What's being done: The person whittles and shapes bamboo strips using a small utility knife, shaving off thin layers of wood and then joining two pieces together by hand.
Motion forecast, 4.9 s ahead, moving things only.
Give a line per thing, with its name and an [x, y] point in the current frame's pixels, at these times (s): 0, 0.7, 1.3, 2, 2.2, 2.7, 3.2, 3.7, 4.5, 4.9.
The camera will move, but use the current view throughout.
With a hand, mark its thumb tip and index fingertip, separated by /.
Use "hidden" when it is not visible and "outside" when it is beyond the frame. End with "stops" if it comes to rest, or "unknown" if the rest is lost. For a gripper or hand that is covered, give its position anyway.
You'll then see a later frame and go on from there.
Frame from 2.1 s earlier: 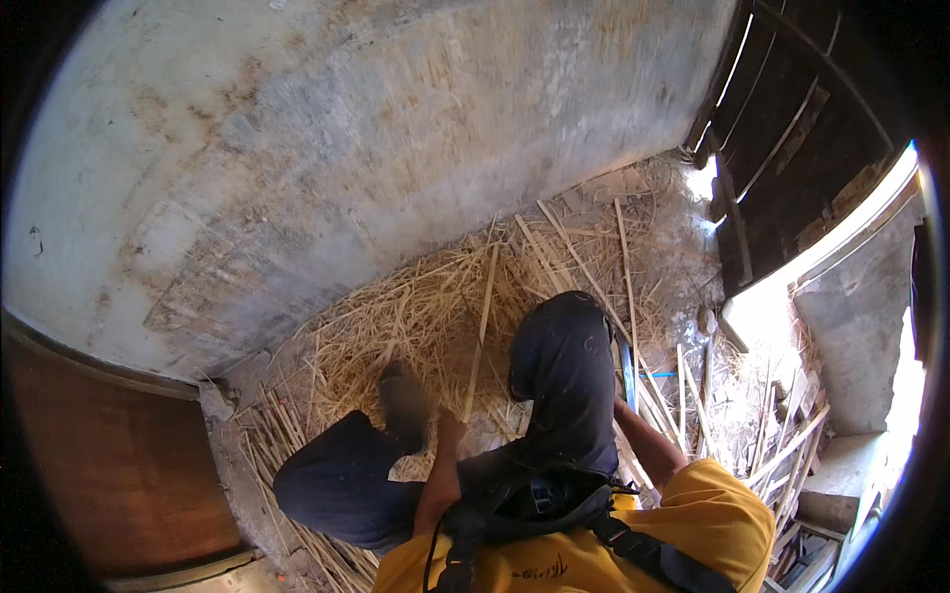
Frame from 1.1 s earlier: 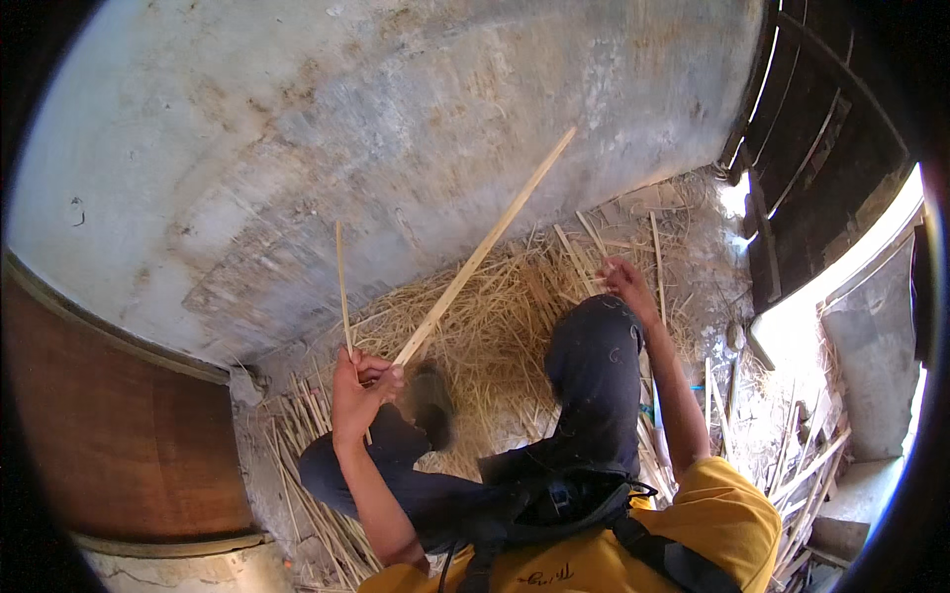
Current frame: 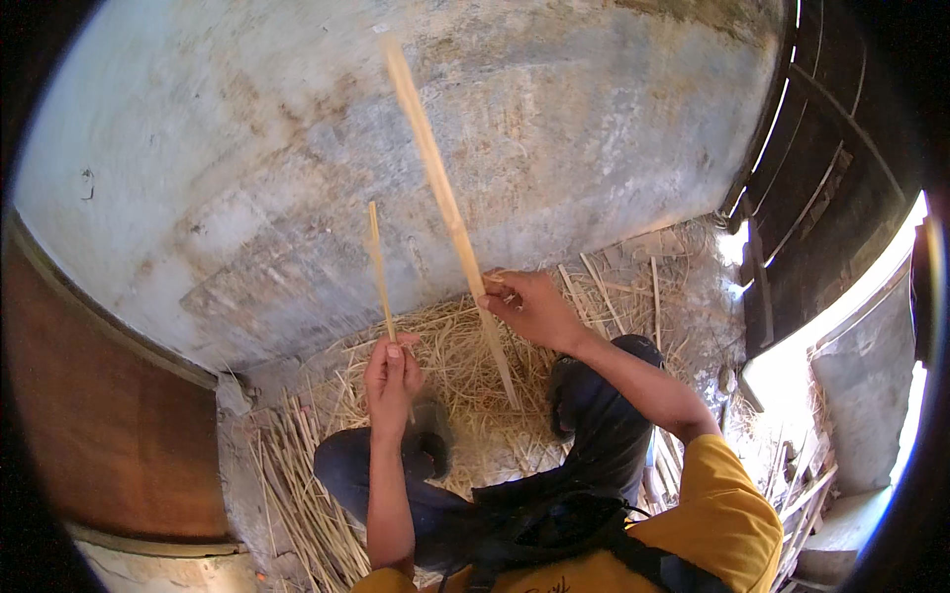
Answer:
wide flat bamboo strip: [457, 234] [432, 246] [451, 262] [462, 314] [444, 312] [452, 324] [414, 285] [398, 284] [453, 282] [444, 296]
thin short bamboo stick: [389, 319] [396, 332] [430, 337] [362, 348] [363, 346] [388, 338] [480, 276] [552, 228] [566, 210] [543, 233]
left hand: [393, 345]/[414, 344] [393, 358]/[407, 356] [422, 365]/[432, 366] [365, 345]/[385, 334] [371, 344]/[390, 334] [405, 350]/[420, 338] [314, 371]/[349, 343] [302, 379]/[333, 354] [439, 421]/[442, 405] [448, 318]/[433, 291]
right hand: [486, 299]/[481, 285] [496, 278]/[474, 245] [483, 272]/[463, 250] [459, 312]/[435, 286] [451, 321]/[433, 290] [382, 344]/[378, 323] [510, 184]/[521, 160] [540, 224]/[551, 217] [524, 189]/[522, 200] [491, 228]/[488, 231]

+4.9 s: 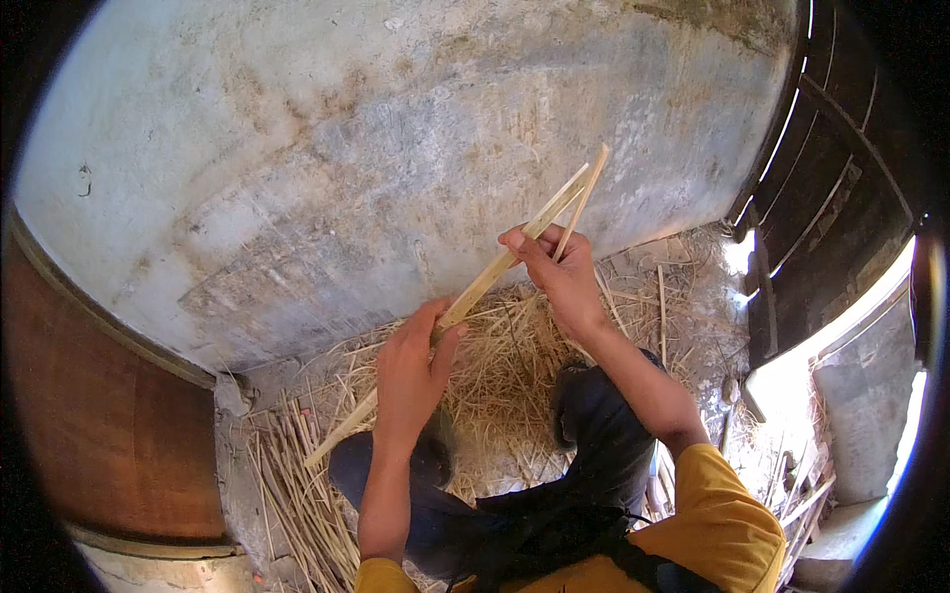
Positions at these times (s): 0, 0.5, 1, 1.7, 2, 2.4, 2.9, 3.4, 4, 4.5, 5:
wide flat bamboo strip: [457, 310] [470, 303] [472, 309] [471, 304] [448, 283] [422, 275] [403, 269] [401, 269] [434, 278] [417, 269] [390, 269]
thin short bamboo stick: [563, 246] [560, 250] [559, 264] [549, 258] [533, 281] [516, 319] [520, 328] [519, 332] [529, 335] [541, 325] [517, 313]
left hand: [461, 332]/[445, 304] [455, 331]/[453, 302] [442, 327]/[453, 341] [443, 325]/[454, 331] [415, 322]/[433, 319] [399, 323]/[418, 313] [388, 319]/[404, 304] [397, 323]/[406, 299] [410, 327]/[407, 296] [406, 314]/[399, 289] [393, 320]/[381, 292]
right hand: [509, 240]/[505, 242] [509, 260]/[503, 244] [505, 267]/[502, 251] [526, 252]/[504, 245] [533, 272]/[499, 285] [469, 326]/[457, 307] [471, 330]/[453, 315] [473, 335]/[451, 312] [471, 334]/[456, 312] [475, 331]/[456, 312] [452, 317]/[436, 305]

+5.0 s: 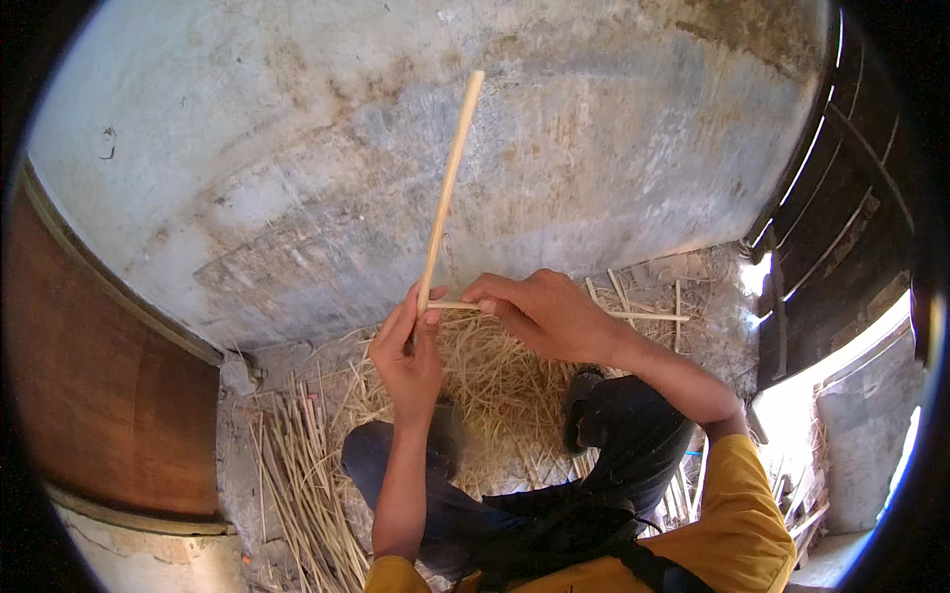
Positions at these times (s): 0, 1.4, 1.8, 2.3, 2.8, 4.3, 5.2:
wide flat bamboo strip: [433, 255] [418, 262] [410, 264] [404, 254] [322, 206] [502, 327] [553, 334]
thin short bamboo stick: [557, 310] [537, 314] [531, 317] hidden hidden hidden hidden
green utility knife: hidden hidden hidden [642, 458] [642, 458] [634, 450] [689, 361]
left hand: [432, 306]/[421, 278] [418, 309]/[419, 293] [419, 305]/[427, 308] [419, 297]/[427, 292] [345, 260]/[355, 247] [496, 359]/[508, 353] [527, 395]/[535, 380]
right hand: [492, 308]/[477, 295] [464, 317]/[463, 314] [484, 317]/[473, 303] [653, 300]/[656, 295] [637, 450]/[646, 447] [628, 470]/[633, 457] [659, 377]/[655, 335]

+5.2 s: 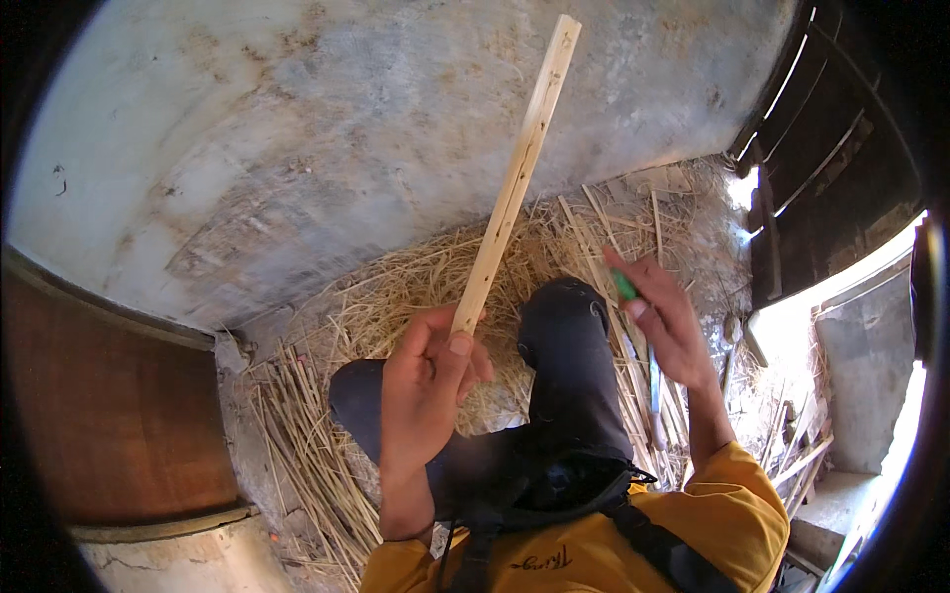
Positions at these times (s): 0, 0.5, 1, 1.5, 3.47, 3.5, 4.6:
wide flat bamboo strip: [487, 259] [475, 273] [471, 281] [481, 278] [481, 274] [481, 274] [476, 265]
green utility knife: [623, 286] [493, 403] [444, 422] [453, 416] [455, 408] [456, 408] [454, 400]
left hand: [463, 332]/[474, 314] [451, 353]/[451, 333] [455, 369]/[442, 339] [461, 377]/[452, 337] [465, 362]/[454, 345] [466, 362]/[455, 345] [475, 359]/[455, 352]
right hand: [626, 300]/[618, 251] [565, 371]/[534, 330] [528, 384]/[500, 345] [520, 381]/[501, 340] [502, 383]/[486, 342] stops

